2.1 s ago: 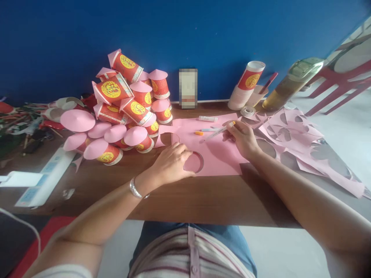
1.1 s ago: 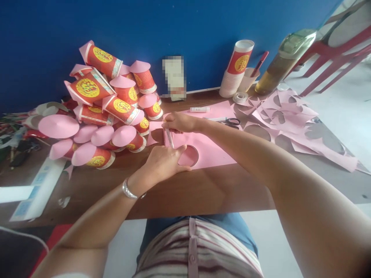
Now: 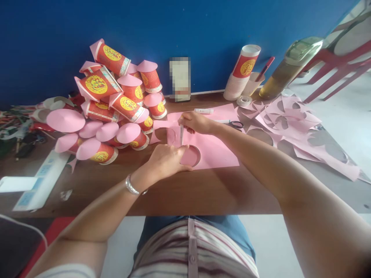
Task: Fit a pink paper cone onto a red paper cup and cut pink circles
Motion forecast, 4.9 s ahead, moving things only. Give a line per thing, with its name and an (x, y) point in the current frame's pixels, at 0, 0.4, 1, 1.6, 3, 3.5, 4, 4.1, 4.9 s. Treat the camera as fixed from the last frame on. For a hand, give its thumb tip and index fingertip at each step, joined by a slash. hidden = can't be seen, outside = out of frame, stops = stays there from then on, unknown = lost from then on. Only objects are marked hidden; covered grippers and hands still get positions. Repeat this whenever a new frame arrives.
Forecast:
white pen with orange end: (181, 134) (193, 134) (203, 137) (207, 144) (210, 156) (211, 163) (208, 171) (207, 172) (203, 178)
right hand: (178, 121)/(184, 126) (193, 120)/(199, 127) (206, 124)/(208, 133) (212, 141)/(210, 144) (213, 160)/(211, 159) (215, 168)/(212, 169) (211, 177)/(210, 180) (211, 179)/(210, 182) (203, 189)/(207, 192)

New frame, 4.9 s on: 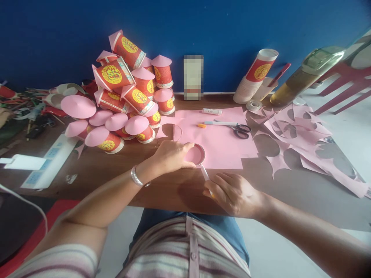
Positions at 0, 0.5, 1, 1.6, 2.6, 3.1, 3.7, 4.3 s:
white pen with orange end: (206, 177) (204, 179) (201, 130) (201, 130) (183, 143) (170, 153) (183, 177) (184, 174)
left hand: (195, 166)/(192, 144) (195, 166)/(191, 144) (194, 166)/(191, 145) (198, 167)/(187, 148) (190, 137)/(191, 141) (171, 154)/(169, 153) (182, 178)/(185, 178) (178, 175)/(180, 176)
right hand: (206, 187)/(210, 190) (208, 192)/(209, 192) (215, 137)/(208, 136) (197, 163)/(192, 141) (196, 164)/(190, 143) stops

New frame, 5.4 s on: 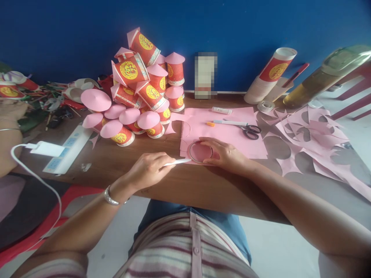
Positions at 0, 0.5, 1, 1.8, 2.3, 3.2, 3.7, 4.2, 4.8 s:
white pen with orange end: (179, 161) (174, 159) (178, 144) (177, 148) (175, 160) (175, 143) (192, 119) (198, 112) (205, 116)
orange pen cap: (210, 124) (210, 124) (210, 124) (210, 124) (210, 124) (210, 124) (210, 124) (216, 116) (220, 117)
left hand: (172, 163)/(174, 164) (170, 159)/(171, 159) (175, 145)/(176, 145) (175, 149)/(175, 150) (173, 161)/(172, 164) (168, 142)/(168, 145) (187, 122)/(186, 122) (193, 117)/(192, 118) (196, 121)/(195, 121)
right hand: (204, 161)/(197, 142) (204, 162)/(197, 143) (204, 161)/(197, 143) (204, 161)/(197, 144) (204, 161)/(197, 143) (200, 164)/(197, 141) (215, 133)/(211, 129) (214, 122)/(213, 123) (222, 116)/(219, 117)

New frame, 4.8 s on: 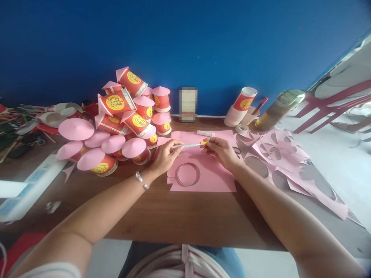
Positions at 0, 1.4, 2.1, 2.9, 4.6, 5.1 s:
white pen with orange end: (190, 145) (218, 133) (217, 138) stops
orange pen cap: (204, 143) hidden (229, 141) stops
thin tape ring: (188, 175) (188, 175) (193, 172) (209, 147) (210, 163) hidden
pink paper sheet with scalloped edge: (203, 163) (203, 163) (201, 164) (196, 165) hidden (212, 239)
left hand: (183, 147)/(182, 146) (179, 152)/(183, 144) (182, 151)/(185, 142) (186, 143)/(185, 137) unknown
right hand: (206, 143)/(204, 142) (213, 143)/(211, 140) (195, 161)/(195, 163) (210, 139)/(212, 143) (217, 155)/(215, 153) unknown

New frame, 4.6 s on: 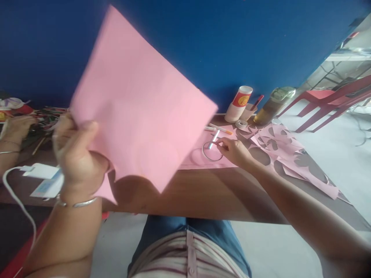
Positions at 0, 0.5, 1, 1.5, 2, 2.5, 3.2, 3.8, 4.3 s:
thin tape ring: (213, 151) hidden hidden hidden hidden (167, 156) (152, 161) (151, 158) (147, 158)
pink paper sheet with scalloped edge: hidden (216, 181) (191, 170) (182, 167) (185, 170) (215, 134) (216, 139) (217, 138) (215, 146)

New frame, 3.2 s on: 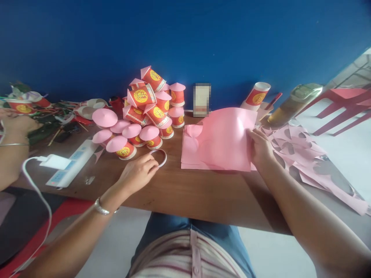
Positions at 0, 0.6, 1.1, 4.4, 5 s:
pink paper sheet with scalloped edge: (225, 139) (227, 138) (225, 148) (225, 158) (227, 156)
red paper cup with pink cone: (141, 97) (141, 97) (141, 97) (140, 100) (117, 90)
left hand: (157, 166)/(157, 167) (162, 161)/(161, 162) (169, 160)/(167, 154) (151, 113)/(135, 94) (114, 86)/(128, 93)
right hand: (246, 129)/(247, 132) (250, 125)/(251, 126) (267, 121)/(261, 120) (237, 138)/(237, 141) (237, 137)/(237, 140)

